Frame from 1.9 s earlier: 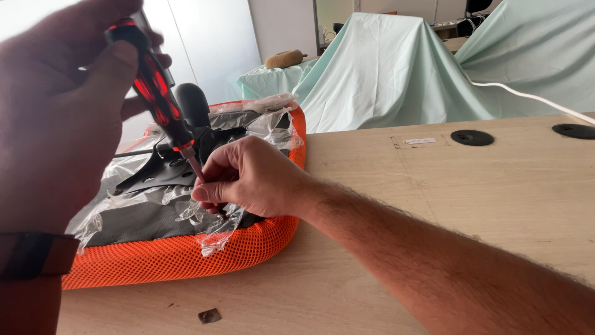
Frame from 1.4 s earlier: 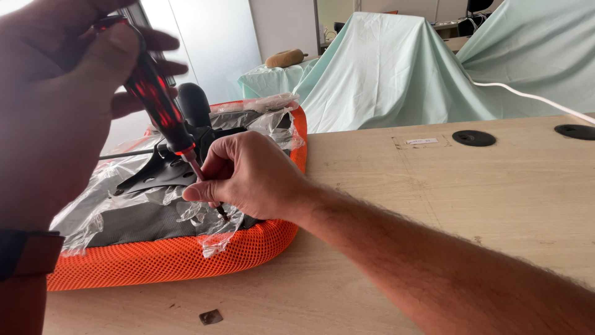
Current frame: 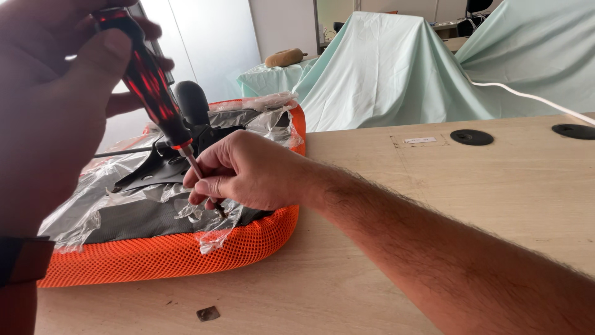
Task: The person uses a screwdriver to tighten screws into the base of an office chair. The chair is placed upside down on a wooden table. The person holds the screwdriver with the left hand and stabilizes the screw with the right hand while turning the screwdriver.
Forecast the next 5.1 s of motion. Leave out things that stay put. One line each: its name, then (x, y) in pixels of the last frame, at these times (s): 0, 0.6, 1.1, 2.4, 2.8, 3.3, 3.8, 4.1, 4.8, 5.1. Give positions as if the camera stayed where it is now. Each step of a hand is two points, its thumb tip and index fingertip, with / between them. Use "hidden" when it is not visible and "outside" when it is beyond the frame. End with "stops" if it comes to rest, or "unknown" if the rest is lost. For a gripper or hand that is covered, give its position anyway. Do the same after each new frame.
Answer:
red and black screwdriver: (165, 115) (168, 113) (178, 116) (158, 122) (151, 122) (152, 121) (151, 120) (151, 123) (159, 122) (165, 115)
left hand: (124, 28)/(135, 3) (142, 37)/(130, 15) (152, 48)/(142, 7) (111, 30)/(115, 23) (142, 45)/(102, 28) (141, 43)/(97, 26) (134, 41)/(94, 17) (86, 35)/outside (138, 42)/(93, 2) (116, 40)/outside
right hand: (190, 191)/(184, 188) (185, 199)/(192, 181) (190, 181)/(188, 180) (187, 194)/(192, 188) (188, 197)/(201, 184) (184, 209)/(197, 185) (185, 207)/(193, 179) (187, 188)/(193, 189) (191, 192)/(187, 189) (189, 200)/(212, 180)

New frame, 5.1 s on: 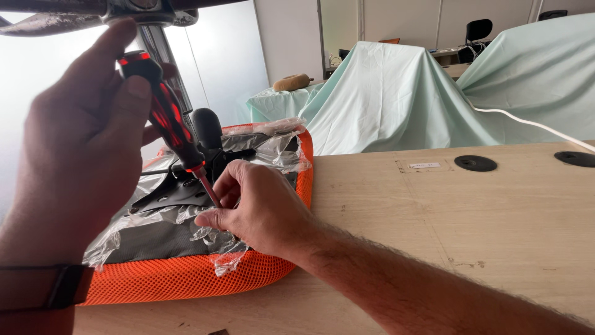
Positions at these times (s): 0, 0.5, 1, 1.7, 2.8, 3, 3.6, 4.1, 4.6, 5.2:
red and black screwdriver: (183, 147) (175, 154) (175, 151) (187, 145) (177, 145) (139, 143) (106, 159) (129, 151) (147, 157) (165, 143)
small metal screw: (236, 242) (236, 242) (236, 242) (236, 242) (229, 229) stops
left hand: (146, 87)/(129, 34) (139, 83)/(124, 25) (127, 77)/(117, 39) (158, 85)/(142, 35) (145, 88)/(160, 72) (115, 77)/(119, 81) (57, 89)/(77, 112) (60, 100)/(92, 112) (108, 84)/(117, 91) (132, 70)/(99, 59)
right hand: (201, 224)/(222, 204) (202, 219)/(201, 214) (203, 213)/(199, 211) (201, 216)/(202, 205) (211, 230)/(210, 221) (227, 244)/(240, 230) (231, 236)/(229, 234) (216, 246)/(236, 230) (216, 244)/(230, 228) (219, 240)/(218, 237)

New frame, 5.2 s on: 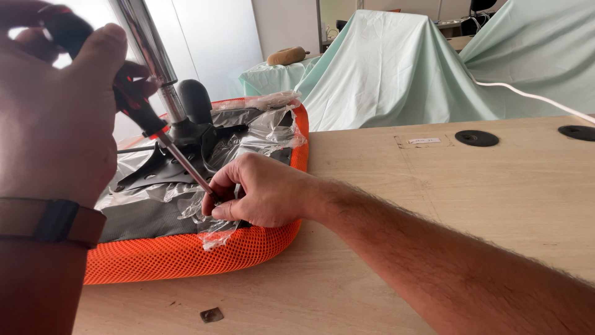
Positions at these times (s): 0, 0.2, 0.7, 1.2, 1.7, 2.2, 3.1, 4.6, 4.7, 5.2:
left hand: (101, 30)/(62, 16) (45, 13)/(84, 35) (81, 6)/(71, 15) (121, 40)/(111, 41) (109, 45)/(91, 46) (87, 39)/outside (89, 25)/outside (78, 13)/(69, 18) (68, 14)/(83, 13) (99, 16)/outside
right hand: (208, 219)/(207, 216) (207, 229)/(211, 208) (208, 218)/(201, 191) (211, 218)/(217, 207) (210, 221)/(224, 207) (203, 226)/(231, 205) (211, 214)/(195, 184) (203, 220)/(209, 211) (203, 223)/(215, 208) (201, 217)/(202, 214)

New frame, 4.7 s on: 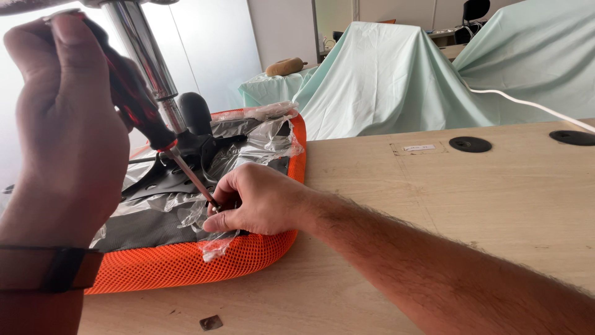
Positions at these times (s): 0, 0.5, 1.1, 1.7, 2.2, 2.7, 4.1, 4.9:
red and black screwdriver: (152, 124) (155, 122) (146, 125) (152, 120) (147, 124) (148, 153) (119, 170) (157, 106)
small metal screw: (217, 209) (216, 212) (214, 211) (213, 213) (209, 215) hidden (212, 184) (204, 177)
left hand: (76, 39)/(90, 36) (105, 40)/outside (105, 48)/(77, 23) (84, 16)/(107, 36) (129, 54)/(98, 58) (149, 77)/(134, 55) (81, 94)/(86, 90) (127, 39)/(122, 39)
right hand: (204, 233)/(216, 218) (203, 227)/(204, 224) (200, 227)/(197, 219) (203, 231)/(208, 224) (206, 227)/(210, 217) (200, 210)/(207, 206) (204, 178)/(207, 171) (204, 187)/(206, 174)

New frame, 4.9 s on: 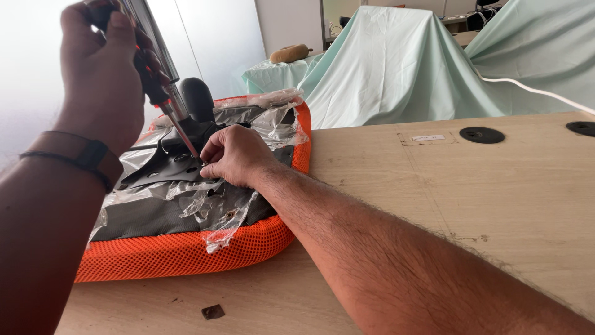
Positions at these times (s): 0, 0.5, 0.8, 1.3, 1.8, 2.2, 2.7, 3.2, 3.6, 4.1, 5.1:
red and black screwdriver: (155, 90) (154, 88) (159, 90) (174, 80) (166, 84) (170, 86) (171, 86) (172, 89) (173, 88) (166, 86) (185, 90)
left hand: (124, 18)/(119, 17) (122, 22)/(113, 18) (137, 33)/(123, 26) (161, 19)/(151, 20) (149, 16)/(145, 11) (153, 20)/(147, 17) (147, 20)/(147, 12) (152, 29)/(146, 17) (160, 34)/(140, 32) (144, 16)/(140, 15) (164, 45)/(163, 24)
right hand: (204, 176)/(206, 163) (204, 175)/(205, 161) (201, 177)/(205, 165) (200, 178)/(205, 164) (196, 175)/(207, 167) (195, 163)/(198, 160) (187, 159)/(195, 149) (191, 159)/(201, 153) (186, 150)/(192, 148) (184, 138)/(183, 142) (181, 149)/(203, 143)

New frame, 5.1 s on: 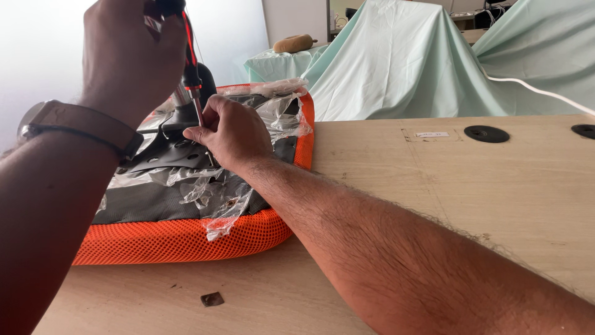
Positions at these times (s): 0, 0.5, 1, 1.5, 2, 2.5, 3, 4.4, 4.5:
red and black screwdriver: (190, 73) (174, 76) (174, 73) (184, 76) (190, 72) (181, 72) (179, 75) (190, 79) (185, 79)
left hand: (169, 23)/(169, 2) (166, 19)/(149, 5) (154, 8)/outside (185, 25)/(161, 20) (172, 19)/outside (175, 24)/outside (155, 11)/outside (199, 28)/(175, 13) (189, 19)/outside
right hand: (183, 133)/(206, 129) (187, 129)/(193, 129) (193, 124)/(189, 122) (190, 138)/(209, 132) (189, 137)/(209, 134) (190, 128)/(190, 125) (185, 132)/(194, 132) (185, 132)/(208, 127) (185, 135)/(206, 129)

